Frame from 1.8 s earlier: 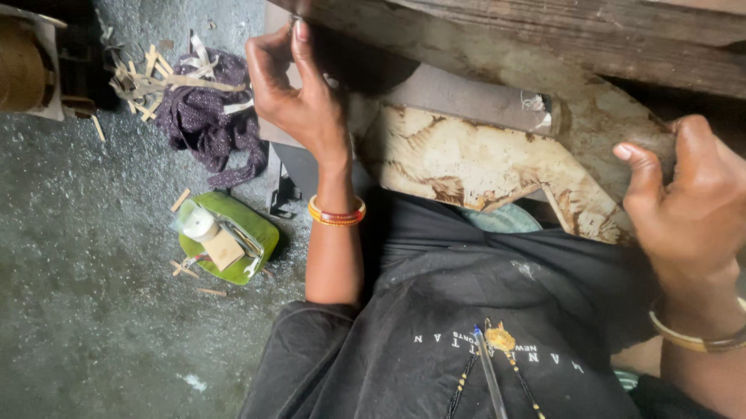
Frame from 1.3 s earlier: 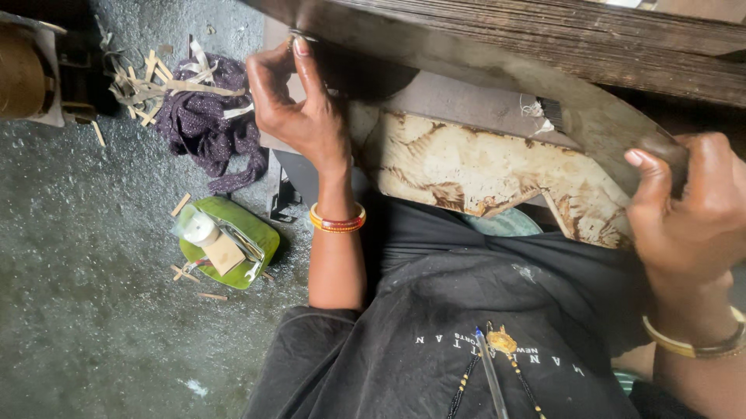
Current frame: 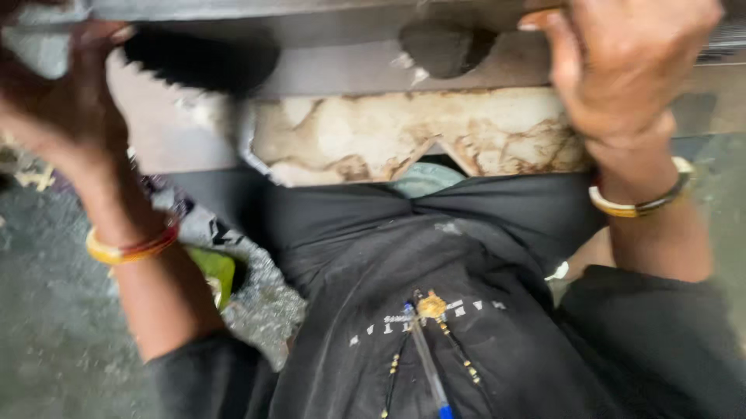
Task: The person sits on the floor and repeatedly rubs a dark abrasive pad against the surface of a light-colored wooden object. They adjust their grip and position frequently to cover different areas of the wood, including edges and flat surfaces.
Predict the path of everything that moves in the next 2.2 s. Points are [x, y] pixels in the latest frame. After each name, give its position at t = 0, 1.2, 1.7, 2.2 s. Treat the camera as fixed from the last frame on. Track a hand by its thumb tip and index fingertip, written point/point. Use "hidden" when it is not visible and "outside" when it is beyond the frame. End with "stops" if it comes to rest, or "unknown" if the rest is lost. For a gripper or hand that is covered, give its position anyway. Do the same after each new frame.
left hand: [105, 37]/[56, 9] [404, 25]/outside unknown
right hand: [573, 31]/[588, 28] [563, 36]/[576, 32] [574, 34]/[610, 8] [616, 67]/[646, 13]

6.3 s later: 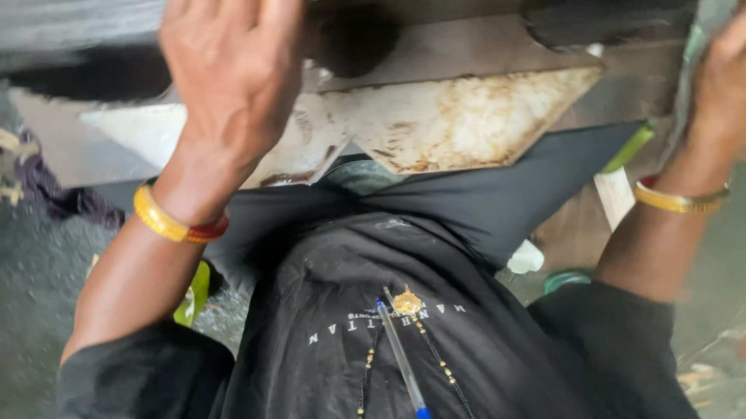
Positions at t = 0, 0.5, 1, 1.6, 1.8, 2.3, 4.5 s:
thin oily metal lamination sheet: [356, 116] [356, 116] [356, 116] [356, 116] [356, 116] [340, 135] [241, 59]
left hand: [264, 27]/[279, 12] [253, 50]/[258, 47] [237, 61]/[210, 42] [206, 72]/outside [210, 86]/outside [327, 187]/[292, 111] outside
right hand: [735, 24]/[727, 45] outside [613, 7]/outside [517, 2]/[449, 10] [522, 3]/[450, 22] [386, 157]/[384, 91] [383, 101]/[393, 81]

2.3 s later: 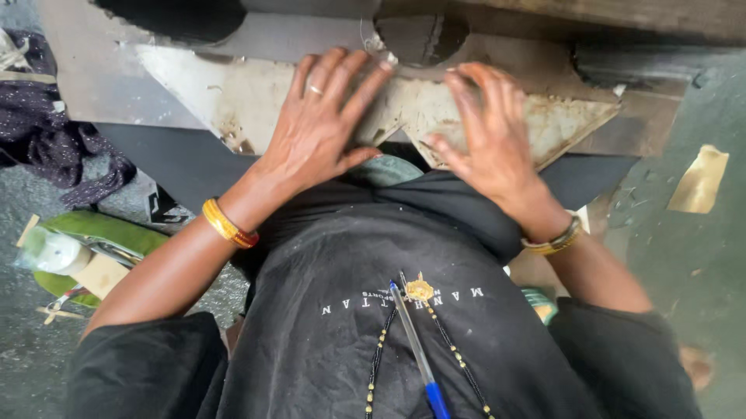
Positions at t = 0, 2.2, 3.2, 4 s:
thin oily metal lamination sheet: [399, 105] [313, 12] outside outside
left hand: [376, 150]/[384, 61] outside [107, 7]/outside [122, 14]/[79, 10]
right hand: [435, 136]/[463, 70] [456, 80]/[470, 64] [477, 75]/[491, 62] [508, 55]/[508, 29]

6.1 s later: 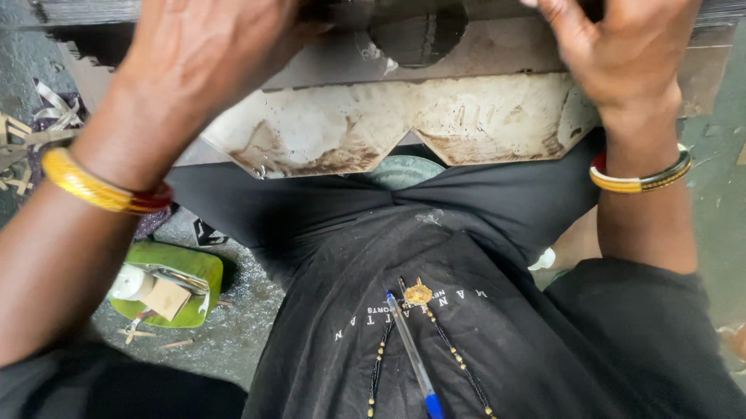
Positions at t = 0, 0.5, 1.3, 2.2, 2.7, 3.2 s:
left hand: [313, 27]/[285, 9] [362, 19]/[383, 5] outside [243, 25]/outside [310, 22]/outside unknown
right hand: [588, 12]/[584, 3] [631, 8]/outside [546, 25]/[561, 22] unknown

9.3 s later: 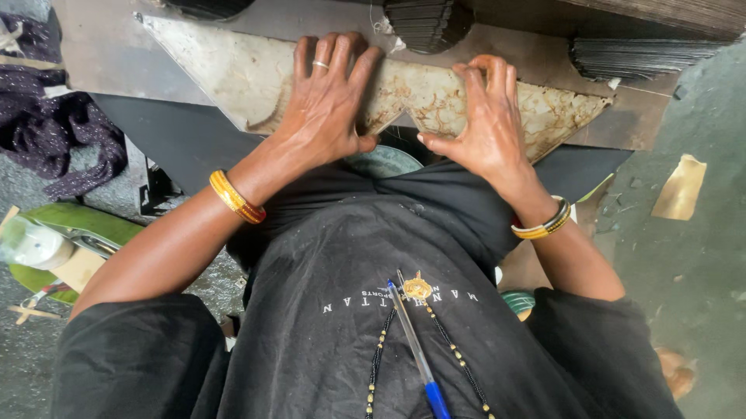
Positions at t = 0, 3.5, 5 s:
thin oily metal lamination sheet: [406, 87] outside hidden
left hand: [372, 143]/[373, 45] outside outside
right hand: [425, 138]/[459, 66] [554, 26]/[557, 37] [586, 82]/[584, 58]

